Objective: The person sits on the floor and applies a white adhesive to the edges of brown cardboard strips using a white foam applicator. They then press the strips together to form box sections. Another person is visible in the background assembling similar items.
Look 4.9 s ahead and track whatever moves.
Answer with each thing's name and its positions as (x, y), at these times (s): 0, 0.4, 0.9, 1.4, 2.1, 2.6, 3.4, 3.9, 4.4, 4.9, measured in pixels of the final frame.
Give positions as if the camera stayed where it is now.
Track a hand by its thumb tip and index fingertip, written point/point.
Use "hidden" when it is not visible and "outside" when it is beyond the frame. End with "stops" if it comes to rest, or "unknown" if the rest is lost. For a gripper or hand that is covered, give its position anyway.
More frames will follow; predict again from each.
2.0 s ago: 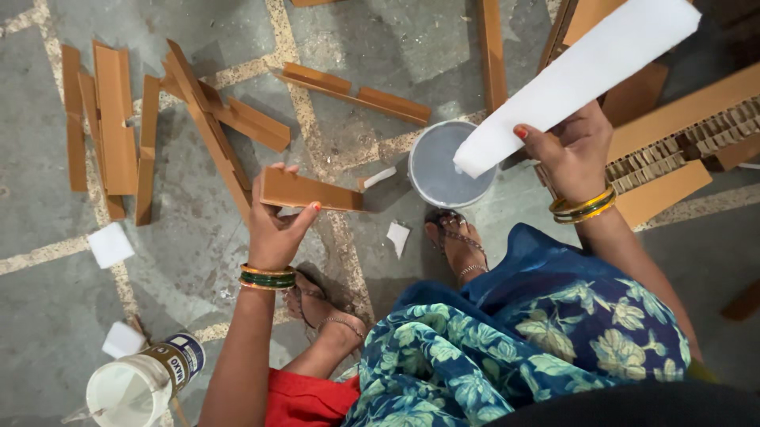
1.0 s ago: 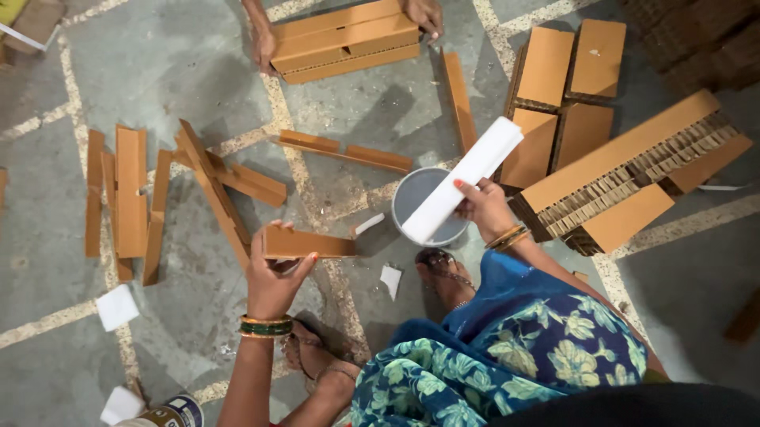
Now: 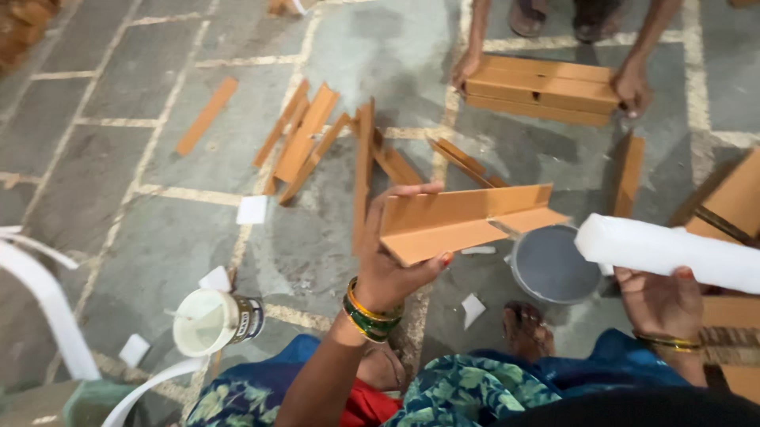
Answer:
notched brown cardboard angle strip: (469, 222) (499, 237) (525, 259) stops
long white foam applicator: (671, 253) (705, 264) (671, 265) (661, 267) (672, 275) (668, 295) (689, 275) (657, 311) (683, 288) (712, 281)
left hand: (449, 254)/(415, 188) (488, 287)/(453, 227) (519, 323)/(489, 267) (526, 324)/(495, 269) (529, 333)/(507, 276) (520, 329)/(498, 277) (513, 328)/(491, 277) (509, 329)/(488, 276) (503, 334)/(472, 276) (485, 330)/(457, 270)
right hand: (684, 270)/(666, 241) (667, 271)/(687, 237) (627, 255)/(646, 245) (615, 263)/(641, 241) (625, 270)/(644, 241) (606, 268)/(637, 239) (641, 266)/(655, 237) (591, 279)/(627, 246) (618, 259)/(634, 245) (649, 249)/(650, 252)

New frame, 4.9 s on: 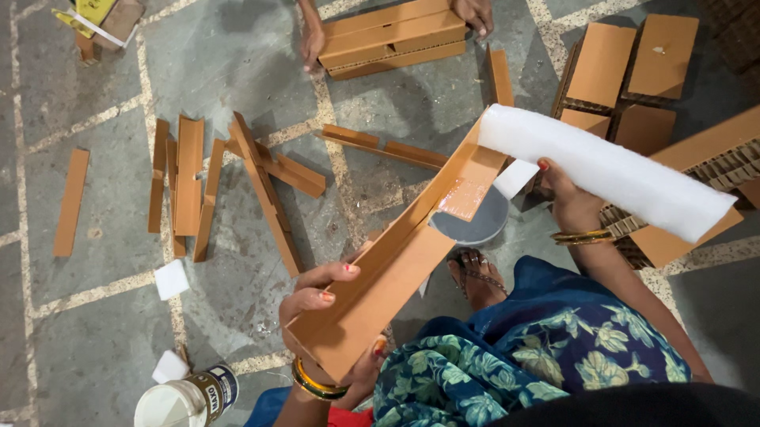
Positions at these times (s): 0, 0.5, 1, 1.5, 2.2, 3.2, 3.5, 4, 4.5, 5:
notched brown cardboard angle strip: (394, 255) (391, 245) (396, 250) (400, 255) (407, 257) (413, 282) (399, 278) (317, 256) (312, 256) (325, 245)
long white foam applicator: (603, 170) (607, 166) (607, 205) (624, 182) (630, 195) (596, 174) (584, 180) (540, 186) (510, 178) (567, 167)
left hand: (381, 339)/(329, 294) (366, 322)/(316, 277) (388, 323)/(338, 276) (371, 335)/(325, 289) (374, 331)/(328, 282) (431, 319)/(388, 245) (446, 290)/(405, 234) (360, 264)/(318, 217) (360, 262)/(312, 213) (312, 263)/(309, 210)
right hand: (543, 163)/(547, 163) (548, 158)/(567, 139) (534, 198)/(555, 164) (556, 170)/(577, 148) (560, 179)/(586, 152) (579, 165)/(547, 159) (550, 171)/(533, 167) (500, 209)/(512, 183) (482, 211)/(491, 197) (512, 196)/(525, 170)

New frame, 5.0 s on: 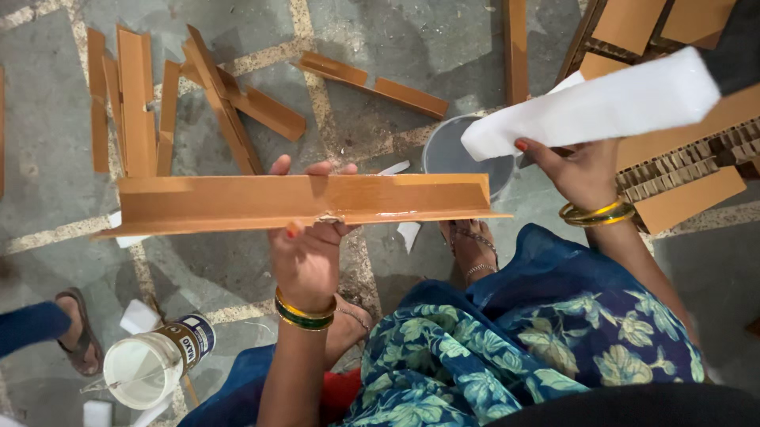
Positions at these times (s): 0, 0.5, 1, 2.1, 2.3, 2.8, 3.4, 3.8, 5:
notched brown cardboard angle strip: (306, 202) (269, 214) (269, 231) (408, 289) (411, 283) (431, 280) (432, 281) (424, 286) (412, 289)
long white foam applicator: (590, 109) (541, 142) (553, 122) (510, 92) (500, 100) (544, 112) (576, 103) (574, 94) (581, 119)
left hand: (292, 225)/(285, 157) (315, 216)/(269, 163) (357, 236)/(299, 173) (448, 264)/(422, 222) (448, 261)/(424, 222) (468, 261)/(451, 214) (478, 267)/(462, 228) (472, 280)/(450, 246) (466, 271)/(443, 229)
right hand: (522, 142)/(540, 112) (506, 169)/(520, 138) (526, 167)/(527, 140) (484, 138)/(485, 122) (479, 142)/(477, 123) (503, 169)/(503, 139) (532, 147)/(548, 119) (541, 126)/(562, 99) (513, 187)/(515, 160)

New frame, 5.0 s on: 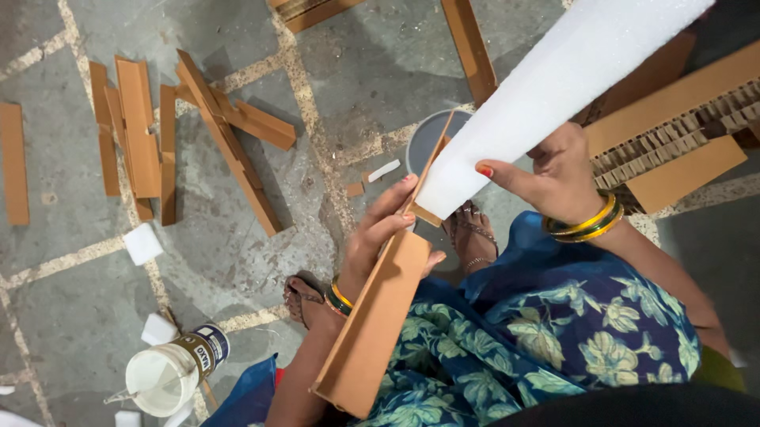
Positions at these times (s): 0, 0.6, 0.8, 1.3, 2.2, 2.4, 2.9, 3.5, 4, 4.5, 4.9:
notched brown cardboard angle strip: (389, 279) (387, 280) (390, 285) (393, 286) (344, 269) (302, 245) (282, 246) (257, 219) (224, 235) (293, 235) (352, 204)
long white foam applicator: (546, 95) (523, 98) (524, 90) (546, 68) (566, 83) (527, 125) (525, 116) (539, 102) (512, 118) (579, 56) (438, 209)
left hand: (445, 258)/(413, 217) (446, 253)/(410, 216) (445, 260)/(411, 227) (445, 278)/(412, 249) (416, 265)/(364, 216) (380, 251)/(330, 185) (368, 238)/(304, 178) (340, 224)/(272, 170) (318, 234)/(245, 185) (357, 222)/(286, 174) (324, 179)/(304, 141)
right hand: (486, 170)/(486, 143) (465, 184)/(472, 144) (469, 169)/(481, 126) (497, 126)/(521, 93) (501, 143)/(520, 117) (490, 158)/(499, 133) (493, 165)/(504, 133) (516, 165)/(522, 137) (512, 175)/(517, 144) (544, 99)/(533, 71) (416, 256)/(406, 196)

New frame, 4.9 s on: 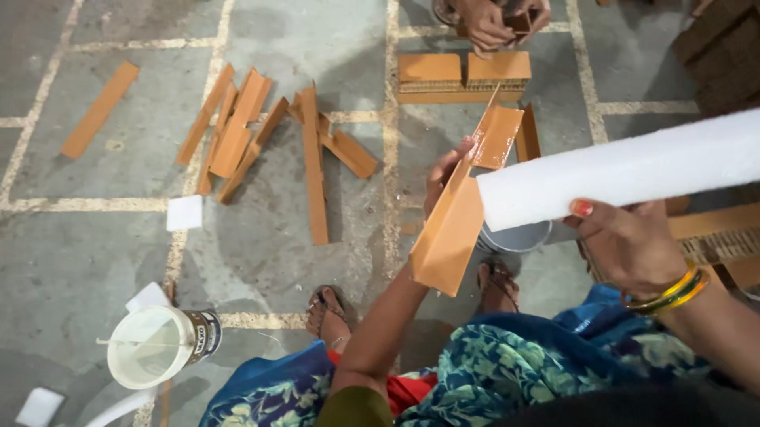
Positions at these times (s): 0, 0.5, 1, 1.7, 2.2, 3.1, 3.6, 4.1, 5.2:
notched brown cardboard angle strip: (467, 202) (447, 172) (447, 175) (447, 184) (459, 186) (451, 205) (445, 223) (451, 179) (434, 182)
long white foam applicator: (617, 173) (566, 197) (574, 211) (612, 147) (608, 149) (590, 171) (576, 194) (558, 220) (553, 176)
left hand: (461, 173)/(457, 144) (431, 161)/(444, 130) (439, 170)/(431, 136) (485, 171)/(447, 127) (508, 180)/(466, 126) (434, 140)/(465, 124) (443, 126)/(475, 123) (484, 164)/(460, 135) (462, 180)/(438, 142)
right hand: (580, 207)/(586, 168) (501, 228)/(503, 196) (497, 227)/(510, 187) (547, 169)/(555, 138) (532, 172)/(536, 144) (530, 199)/(529, 168) (518, 223)/(520, 191) (511, 249)/(504, 223) (517, 202)/(520, 175)

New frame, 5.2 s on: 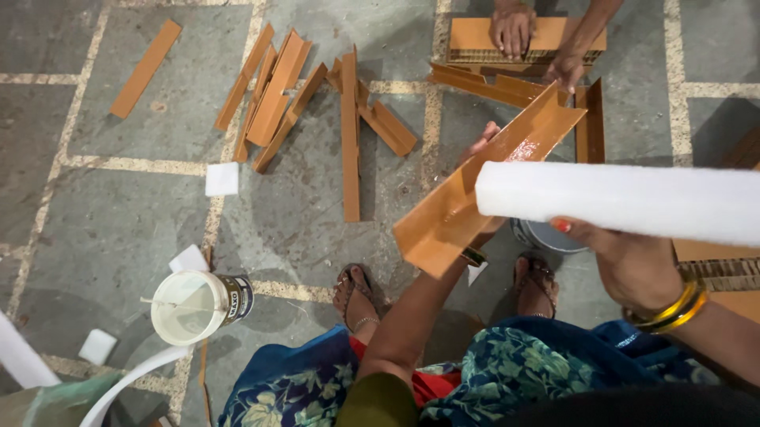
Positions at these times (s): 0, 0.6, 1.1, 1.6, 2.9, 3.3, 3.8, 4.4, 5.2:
notched brown cardboard angle strip: (475, 190) (510, 189) (457, 202) (548, 177) (391, 143) (392, 137) (367, 82) (305, 263) (292, 276)
long white foam applicator: (617, 199) (611, 257) (627, 217) (630, 252) (602, 174) (577, 180) (626, 188) (728, 184) (553, 87)
left hand: (507, 190)/(483, 146) (510, 163)/(518, 142) (535, 206)/(508, 151) (564, 222)/(551, 163) (440, 141)/(400, 104) (444, 137)/(417, 97) (377, 115)/(356, 51) (230, 221)/(218, 209) (203, 236)/(206, 232)
right hand: (569, 224)/(576, 193) (535, 273)/(548, 238) (558, 236)/(569, 190) (562, 254)/(571, 204) (580, 210)/(594, 186) (578, 217)/(595, 197) (601, 217)/(608, 191) (682, 198)/(676, 189) (545, 101)/(573, 73)

